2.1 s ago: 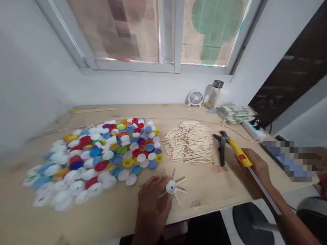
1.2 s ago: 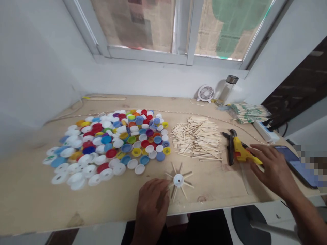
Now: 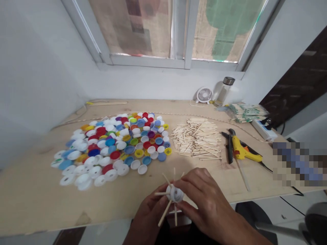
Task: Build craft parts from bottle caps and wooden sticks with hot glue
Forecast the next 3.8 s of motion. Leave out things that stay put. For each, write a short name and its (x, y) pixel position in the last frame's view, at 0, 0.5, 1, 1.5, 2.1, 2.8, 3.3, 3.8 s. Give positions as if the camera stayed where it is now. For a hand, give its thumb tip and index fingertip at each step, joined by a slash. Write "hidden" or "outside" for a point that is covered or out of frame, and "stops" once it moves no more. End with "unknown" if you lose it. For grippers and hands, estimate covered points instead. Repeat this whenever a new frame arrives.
white bottle-cap hub with wooden spokes: (175, 194) (172, 195) (172, 196) (172, 198) (178, 194) (187, 181) (194, 170) (185, 176)
left hand: (171, 195)/(176, 183) (172, 195)/(179, 189) (172, 195)/(179, 194) (171, 195)/(177, 199) (173, 198)/(182, 195) (179, 205)/(191, 198) unknown
right hand: (176, 202)/(170, 191) (173, 205)/(167, 193) (174, 207)/(171, 200) (173, 209)/(169, 199) (183, 205)/(177, 190) (190, 185)/(188, 172) (198, 172)/(195, 164) (188, 177)/(185, 170)

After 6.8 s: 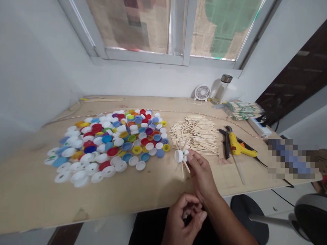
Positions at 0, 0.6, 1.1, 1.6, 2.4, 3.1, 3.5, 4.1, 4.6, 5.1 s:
white bottle-cap hub with wooden spokes: (182, 156) (187, 159) (176, 167) (177, 168) (177, 174) (174, 183) (171, 187) (172, 185) (161, 177) (154, 172)
right hand: (187, 155)/(184, 153) (189, 161)/(188, 154) (177, 172)/(175, 166) (193, 151)/(191, 154) (185, 167)/(185, 150) (178, 189)/(179, 160) (177, 196)/(175, 169) (176, 192)/(179, 166) (193, 186)/(185, 191) (247, 164)/(242, 153)

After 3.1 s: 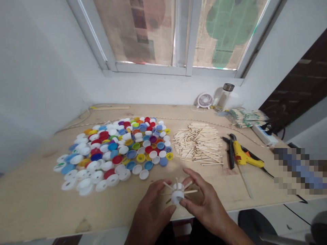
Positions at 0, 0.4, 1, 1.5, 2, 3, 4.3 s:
white bottle-cap hub with wooden spokes: (178, 194) (175, 199) (176, 196) (164, 188) (158, 182) (170, 181) (168, 186)
yellow hot glue gun: (244, 156) (244, 156) (244, 156) (244, 156) (244, 156) (245, 179) (210, 202)
left hand: (172, 205)/(168, 185) (172, 208)/(172, 195) (174, 204)/(173, 191) (162, 191)/(163, 186) (158, 181)/(156, 179) (172, 186)/(164, 177) (172, 192)/(163, 182)
right hand: (182, 201)/(183, 169) (181, 208)/(179, 179) (180, 205)/(182, 176) (198, 199)/(189, 204) (253, 176)/(247, 163) (237, 183)/(232, 178) (197, 208)/(208, 216)

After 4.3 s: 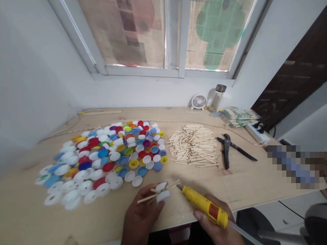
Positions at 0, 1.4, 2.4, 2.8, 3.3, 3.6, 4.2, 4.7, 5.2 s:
white bottle-cap hub with wooden spokes: (162, 192) (156, 190) (154, 192) (153, 192) (143, 197) (145, 196) (150, 197) (154, 199) (156, 199)
yellow hot glue gun: (206, 206) (219, 197) (233, 155) (233, 155) (234, 158) stops
yellow bottle cap: (164, 160) (164, 160) (164, 160) (164, 160) (164, 160) (162, 160) (176, 182) (173, 191) (174, 193)
left hand: (166, 199)/(157, 188) (157, 195)/(150, 186) (154, 198)/(151, 187) (153, 195)/(150, 187) (143, 200)/(140, 192) (143, 201)/(140, 192) (152, 203)/(145, 193) (157, 206)/(149, 194) (158, 205)/(150, 194)
right hand: (193, 213)/(205, 221) (211, 203)/(211, 204) (237, 160)/(233, 153) (233, 161)/(228, 154) (168, 163)/(168, 162) (163, 164)/(164, 160) (178, 186)/(174, 179) (175, 198)/(170, 187) (177, 199)/(172, 190)

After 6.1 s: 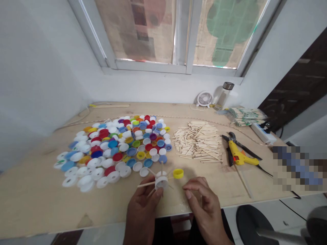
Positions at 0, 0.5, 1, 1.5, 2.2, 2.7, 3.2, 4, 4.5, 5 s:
white bottle-cap hub with wooden spokes: (161, 181) (166, 184) (135, 185) (137, 188) (152, 185) (158, 185) (169, 189) (172, 190) (158, 180) (155, 178)
yellow hot glue gun: (239, 156) (239, 156) (239, 156) (239, 156) (239, 156) (239, 156) (239, 156) (239, 156) (237, 154) (248, 157)
yellow bottle cap: (178, 174) (182, 177) (154, 173) (155, 178) (169, 185) (172, 190) (176, 192) (184, 195) (175, 185) (169, 179)
blue bottle cap: (162, 159) (162, 159) (162, 159) (163, 159) (185, 168) (186, 176) hidden hidden (188, 175) (188, 175)
left hand: (162, 186)/(155, 177) (167, 190)/(159, 181) (135, 188)/(128, 183) (136, 193)/(131, 185) (151, 188)/(147, 178) (158, 187)/(151, 175) (171, 195)/(164, 179) (174, 193)/(171, 186) (158, 181)/(157, 182) (157, 178)/(156, 176)
right hand: (188, 193)/(183, 193) (174, 186)/(172, 186) (199, 182)/(199, 191) (161, 164)/(162, 160) (186, 166)/(183, 161) (185, 181)/(181, 172) (171, 196)/(173, 185) (176, 201)/(176, 186) (247, 163)/(242, 153) (246, 162)/(242, 156)

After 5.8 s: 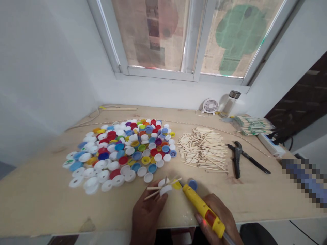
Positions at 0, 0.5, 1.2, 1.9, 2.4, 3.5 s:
yellow hot glue gun: (204, 211) (203, 210) (202, 213) (219, 201) (246, 166) (247, 168)
yellow bottle cap: (177, 184) (177, 185) (176, 186) (177, 187) (177, 189) (176, 194)
right hand: (198, 217)/(200, 217) (198, 215)/(202, 217) (198, 215)/(204, 220) (213, 206)/(215, 210) (250, 169)/(245, 162) (194, 187)/(190, 181)

